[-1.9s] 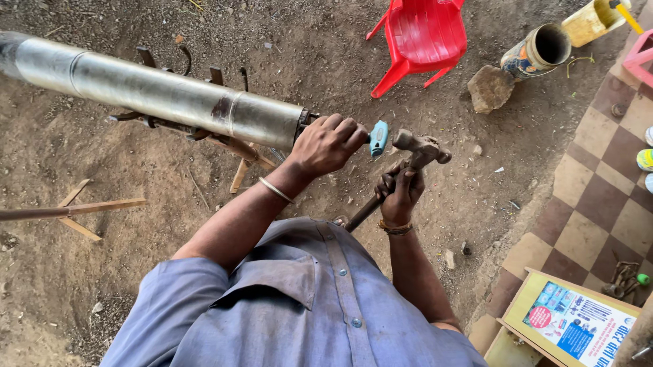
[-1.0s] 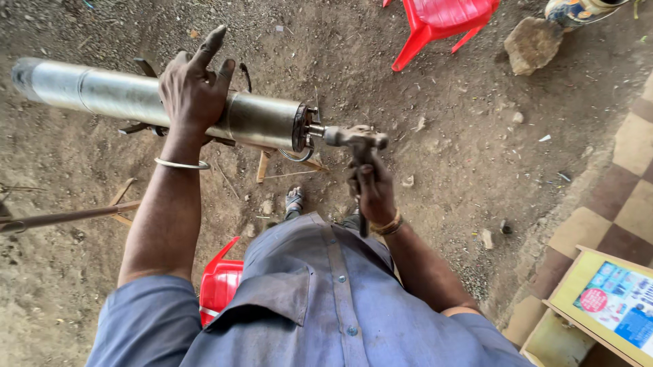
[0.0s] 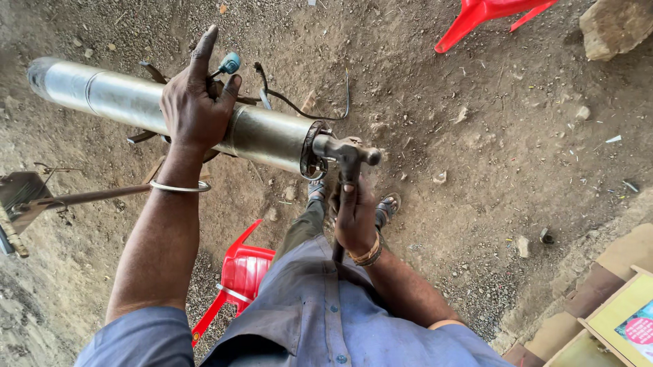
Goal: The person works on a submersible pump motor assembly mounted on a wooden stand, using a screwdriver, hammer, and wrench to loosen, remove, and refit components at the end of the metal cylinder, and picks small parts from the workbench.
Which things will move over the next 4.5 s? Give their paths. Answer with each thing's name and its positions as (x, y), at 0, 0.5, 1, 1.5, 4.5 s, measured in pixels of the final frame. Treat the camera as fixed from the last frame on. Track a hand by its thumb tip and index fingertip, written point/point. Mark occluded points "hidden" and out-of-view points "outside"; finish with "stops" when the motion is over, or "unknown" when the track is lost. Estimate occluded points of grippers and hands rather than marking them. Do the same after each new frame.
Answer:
ball-peen hammer: (348, 179) (363, 182) (353, 177) (350, 175) (450, 142)
left hand: (236, 80)/(206, 29) (236, 81)/(219, 36) (235, 80)/(227, 41) (234, 78)/(224, 40) unknown
right hand: (355, 185)/(341, 191) (361, 188)/(344, 195) (352, 181)/(340, 191) (350, 183)/(341, 193) (380, 162)/(384, 161)

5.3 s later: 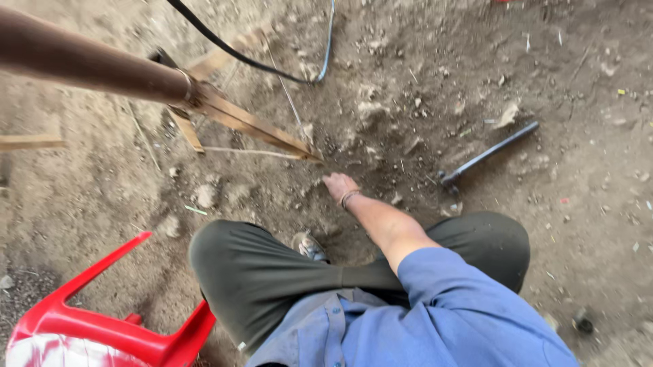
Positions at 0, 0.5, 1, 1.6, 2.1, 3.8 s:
right hand: (326, 179)/(322, 178) (321, 165)/(319, 167) (454, 299)/(470, 287) outside unknown

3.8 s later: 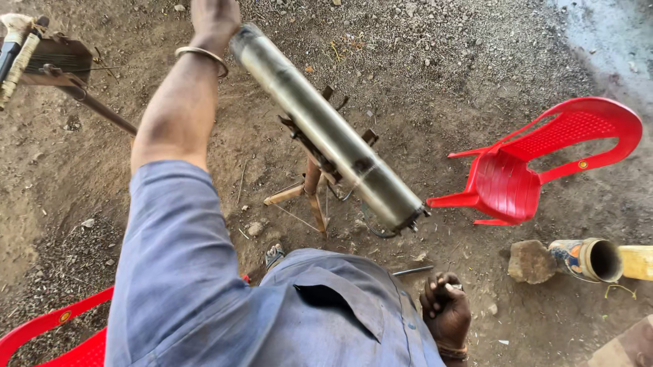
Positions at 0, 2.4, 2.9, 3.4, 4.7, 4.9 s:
blue T-handle hex wrench: hidden hidden hidden hidden (373, 241) (363, 217)
small steel shaft coupling: (454, 288) (394, 353) (401, 358) (430, 293) (396, 254) (368, 245)
right hand: (449, 287)/(441, 282) (390, 340)/(381, 352) (401, 351)/(393, 346) (420, 290)/(425, 279) (412, 272)/(411, 263) (420, 270)/(421, 255)

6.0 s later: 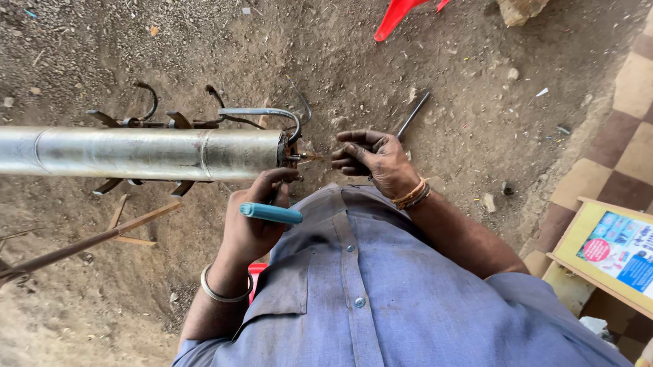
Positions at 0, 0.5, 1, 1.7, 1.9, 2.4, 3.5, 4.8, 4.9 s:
blue T-handle hex wrench: (270, 213) (291, 189) (284, 187) (295, 172) (297, 169) (300, 148) (302, 152) (251, 118) (254, 117)
small steel shaft coupling: hidden hidden (306, 193) (301, 198) (293, 197) hidden (325, 165) stops
left hand: (285, 184)/(292, 169) (287, 184)/(291, 142) (277, 181)/(291, 158) (279, 172)/(278, 160) (282, 170)/(276, 160) (290, 163)/(280, 160) (286, 162)/(282, 163) (247, 110)/(249, 103) (251, 112)/(253, 108)
right hand: (349, 147)/(339, 139) (313, 157)/(306, 145) (308, 159)/(306, 149) (302, 158)/(300, 143) (307, 192)/(304, 176) (290, 193)/(286, 179) (327, 169)/(316, 158) (323, 172)/(313, 152) (324, 170)/(314, 150)

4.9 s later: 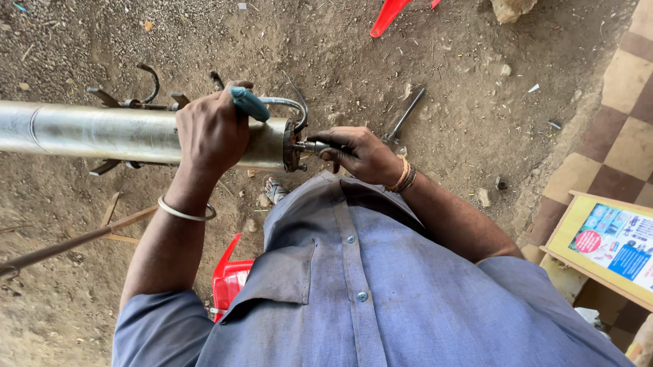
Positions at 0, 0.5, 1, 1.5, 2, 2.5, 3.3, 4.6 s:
blue T-handle hex wrench: (249, 103) (248, 104) (306, 165) (313, 151) (310, 156) (309, 157) (309, 153) (309, 170)
steel pump motor cylinder: (138, 136) (133, 136) (116, 137) (134, 144) (117, 141) (117, 140) (119, 136) (176, 120)
left hand: (246, 98)/(248, 94) (246, 95)/(247, 94) (304, 155)/(317, 131) (304, 147)/(307, 133) (306, 147)/(306, 134) (301, 150)/(303, 135) (299, 146)/(309, 125) (310, 149)/(320, 131)
right hand: (320, 158)/(310, 137) (319, 148)/(308, 130) (340, 133)/(342, 106) (280, 320)/(283, 296) (268, 324)/(271, 291) (282, 338)/(285, 303) (296, 294)/(286, 270) (366, 175)/(354, 152)

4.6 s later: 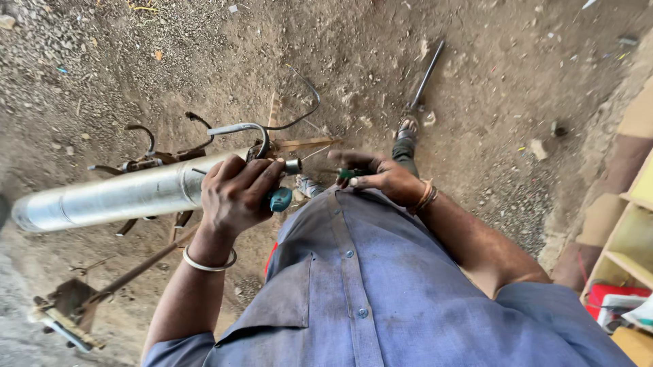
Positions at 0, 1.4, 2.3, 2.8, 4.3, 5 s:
blue T-handle hex wrench: (280, 200) (282, 202) (269, 227) (272, 220) (280, 217) (278, 212)
steel pump motor cylinder: (138, 194) (154, 179) (123, 206) (115, 208) (106, 218) (114, 210)
green-handled screwdriver: (345, 174) (305, 199) (292, 205) (294, 126) (309, 117) (316, 203)
left hand: (278, 178)/(281, 160) (274, 174)/(273, 157) (273, 195)/(253, 164) (272, 187)/(249, 165) (258, 179)/(254, 160) (251, 177)/(250, 159)
right hand: (354, 181)/(338, 159) (306, 215)/(305, 203) (285, 230)/(279, 221) (277, 96)/(279, 98) (288, 79)/(299, 85) (317, 241)/(323, 231)

